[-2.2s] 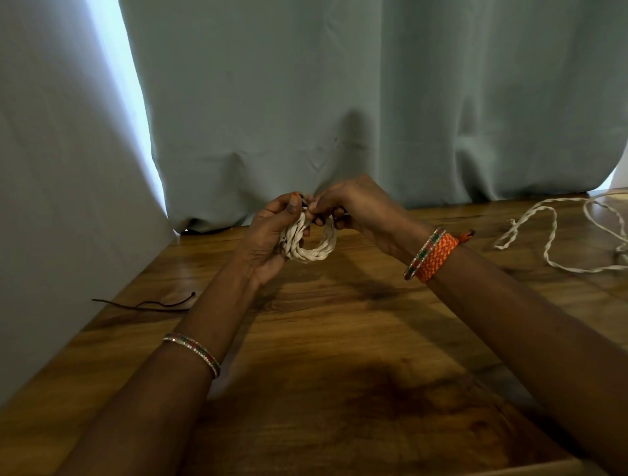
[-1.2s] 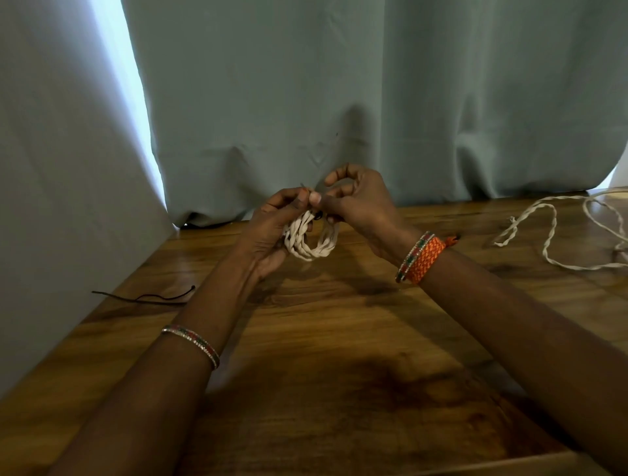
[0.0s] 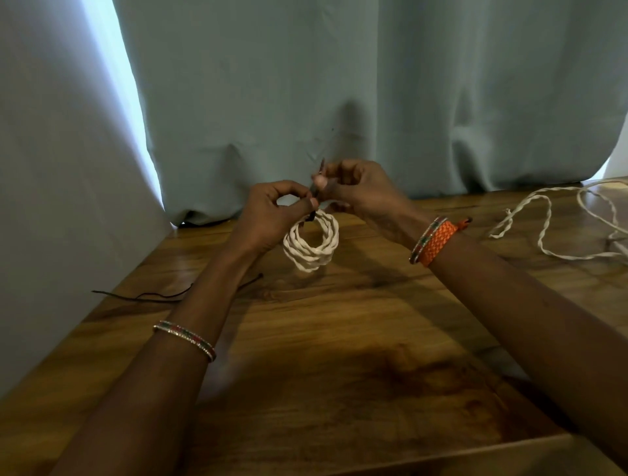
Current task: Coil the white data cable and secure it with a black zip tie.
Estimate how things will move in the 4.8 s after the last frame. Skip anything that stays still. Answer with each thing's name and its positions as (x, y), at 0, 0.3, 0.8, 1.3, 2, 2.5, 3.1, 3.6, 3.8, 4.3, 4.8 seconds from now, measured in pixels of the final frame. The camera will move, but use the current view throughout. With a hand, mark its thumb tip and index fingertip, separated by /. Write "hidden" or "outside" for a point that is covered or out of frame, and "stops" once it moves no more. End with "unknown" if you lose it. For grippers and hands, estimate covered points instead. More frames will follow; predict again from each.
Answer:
white twisted data cable, coiled: (311, 241) (317, 238) (340, 235) (337, 227) (316, 212) (307, 214) (298, 208) (298, 208) (305, 224) (312, 244) (308, 246)
black zip tie: (315, 194) (318, 204) (338, 194) (337, 184) (327, 174) (317, 189) (308, 197) (314, 204) (316, 208) (327, 202) (322, 203)
left hand: (317, 201)/(318, 201) (317, 199)/(319, 199) (340, 202)/(339, 201) (340, 197)/(342, 189) (319, 185)/(314, 187) (312, 193)/(299, 186) (305, 199)/(293, 193) (306, 202)/(293, 195) (317, 209)/(303, 205) (321, 213)/(328, 216) (317, 209)/(322, 216)
right hand: (316, 179)/(316, 177) (315, 180)/(316, 182) (337, 167)/(341, 172) (337, 164)/(337, 161) (334, 157)/(333, 151) (327, 169)/(319, 166) (322, 192)/(318, 190) (322, 196)/(318, 196) (325, 193)/(323, 192) (332, 174)/(331, 180) (332, 172)/(331, 173)

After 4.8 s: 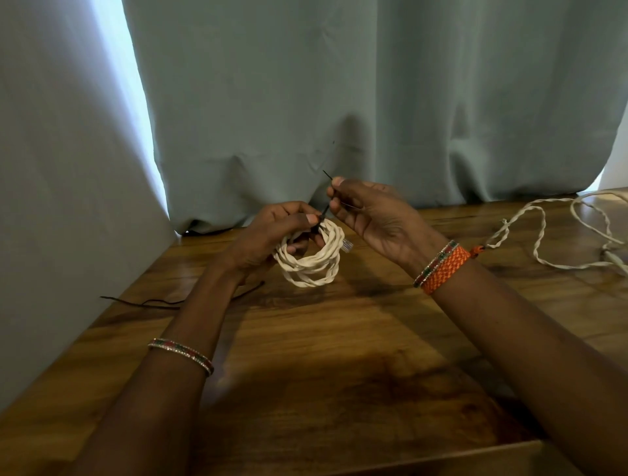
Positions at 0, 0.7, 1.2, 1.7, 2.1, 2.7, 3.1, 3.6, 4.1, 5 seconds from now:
white twisted data cable, coiled: (310, 254) (306, 254) (313, 254) (294, 254) (296, 264) (291, 267) (290, 269) (292, 273) stops
black zip tie: (324, 213) (322, 206) (328, 203) (306, 213) (312, 219) (310, 222) (310, 225) (313, 228) stops
left hand: (319, 219)/(324, 226) (318, 219)/(319, 227) (327, 212)/(318, 223) (313, 212)/(305, 225) (321, 221)/(322, 232) (312, 224)/(312, 238) (314, 228)/(312, 242) (318, 238)/(314, 247) (307, 230)/(310, 244) (313, 234)/(313, 248)
right hand: (333, 184)/(333, 185) (325, 187)/(330, 182) (331, 183)/(334, 185) (317, 189)/(311, 180) (316, 212)/(309, 207) (323, 213)/(314, 209) (323, 216)/(319, 216) (322, 218)/(315, 218) (321, 218)/(315, 216) (316, 222)/(311, 221)

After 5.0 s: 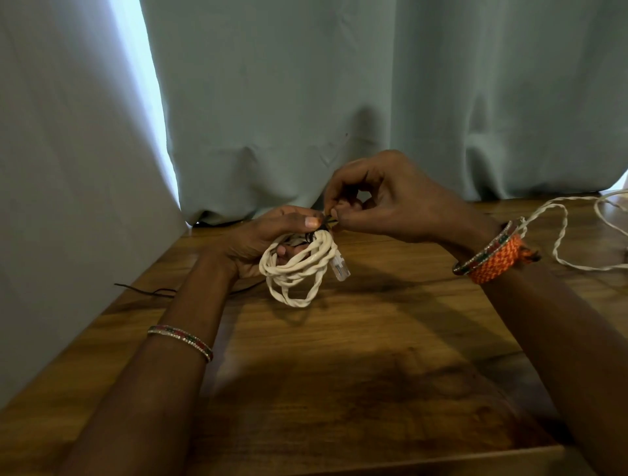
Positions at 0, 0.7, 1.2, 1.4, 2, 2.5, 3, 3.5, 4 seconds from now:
white twisted data cable, coiled: (298, 267) (298, 265) (296, 253) (302, 256) (302, 251) (299, 255) (301, 261) (300, 256) (300, 239)
black zip tie: (323, 223) (322, 224) (318, 208) (320, 209) (320, 206) (316, 213) (322, 220) (317, 219) (315, 202)
left hand: (326, 226)/(324, 241) (324, 227)/(322, 237) (318, 216)/(311, 228) (319, 214)/(321, 233) (320, 209)/(321, 224) (316, 212)/(321, 231) (321, 220)/(322, 240) (320, 214)/(322, 235) (257, 165)/(282, 192)
right hand: (329, 214)/(323, 213) (330, 218)/(320, 214) (329, 205)/(324, 196) (327, 203)/(324, 198) (325, 196)/(322, 200) (322, 205)/(317, 203) (332, 211)/(327, 206) (323, 214)/(320, 207) (307, 222)/(310, 232)

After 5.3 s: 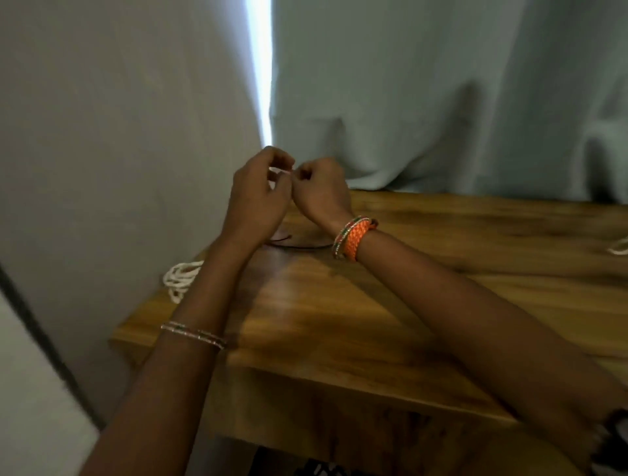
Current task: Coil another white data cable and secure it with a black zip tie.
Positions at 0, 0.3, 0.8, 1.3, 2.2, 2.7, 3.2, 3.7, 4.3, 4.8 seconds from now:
white twisted data cable: (618, 246) (618, 246) outside (558, 240) (583, 233) (504, 192) (532, 247) (606, 277) (497, 221) (520, 229)
left hand: (281, 169)/(293, 161) (462, 160)/(464, 158) (599, 253)/(596, 227) (470, 197)/(464, 198) (433, 220)/(437, 215) (391, 181)/(396, 189) (404, 204)/(423, 201) (425, 228)/(440, 237) (444, 228)/(455, 243) (497, 243)/(500, 248)
right hand: (287, 174)/(298, 197) (548, 178)/(553, 182) (589, 228)/(613, 245) (522, 201)/(533, 222) (443, 228)/(428, 216) (505, 211)/(503, 203) (413, 250)/(412, 238) (444, 255)/(446, 245) (486, 210)/(484, 203) (494, 215)/(494, 214)

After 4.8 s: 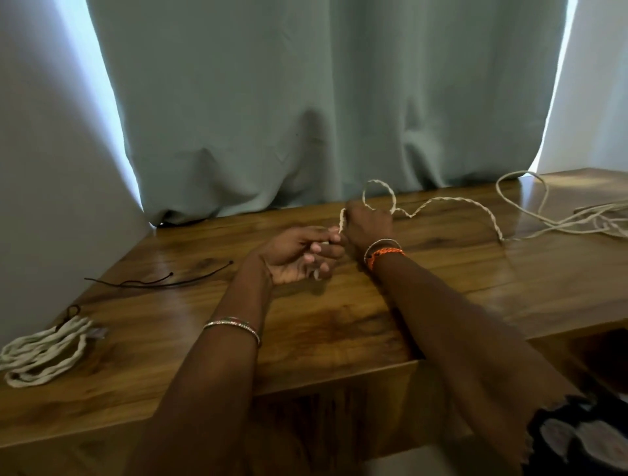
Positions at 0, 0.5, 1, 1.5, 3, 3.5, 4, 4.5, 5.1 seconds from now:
white twisted data cable: (342, 220) (330, 203) (330, 211) (304, 259) (319, 231) (294, 251) (326, 226) (307, 208) (299, 227)
left hand: (339, 235)/(338, 238) (301, 209)/(294, 215) (332, 219)/(340, 219) (287, 207)/(290, 211) (314, 201)/(323, 222) (288, 205)/(299, 218) (330, 219)/(337, 238) (286, 184)/(297, 200) (297, 200)/(300, 206)
right hand: (348, 214)/(348, 213) (291, 232)/(287, 207) (313, 221)/(308, 225) (304, 269)/(306, 266) (354, 235)/(354, 229) (308, 287)/(315, 287) (329, 160)/(337, 155) (315, 207)/(316, 204) (320, 245)/(321, 244)

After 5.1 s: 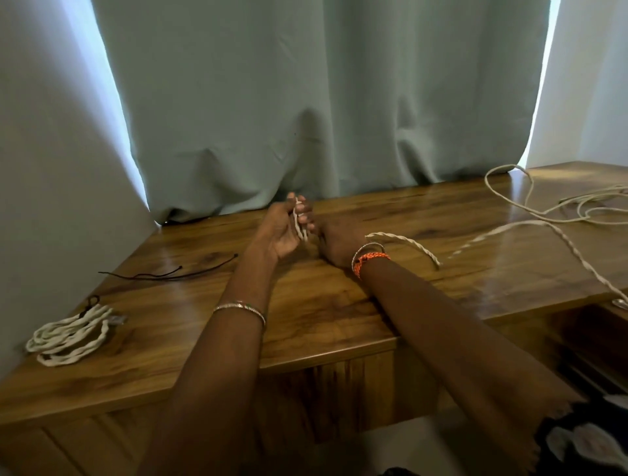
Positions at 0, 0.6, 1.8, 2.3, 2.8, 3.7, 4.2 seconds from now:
white twisted data cable: (299, 221) (288, 243) (320, 220) (291, 213) (302, 234) (314, 215) (304, 205)
left hand: (297, 195)/(301, 200) (289, 223)/(292, 224) (319, 195)/(321, 207) (282, 189)/(291, 201) (303, 214)/(308, 231) (306, 194)/(309, 211) (291, 175)/(296, 187)
right hand: (319, 237)/(320, 237) (298, 283)/(299, 278) (323, 231)/(323, 232) (311, 260)/(310, 250) (324, 254)/(331, 261) (322, 173)/(333, 180) (317, 227)/(310, 236)

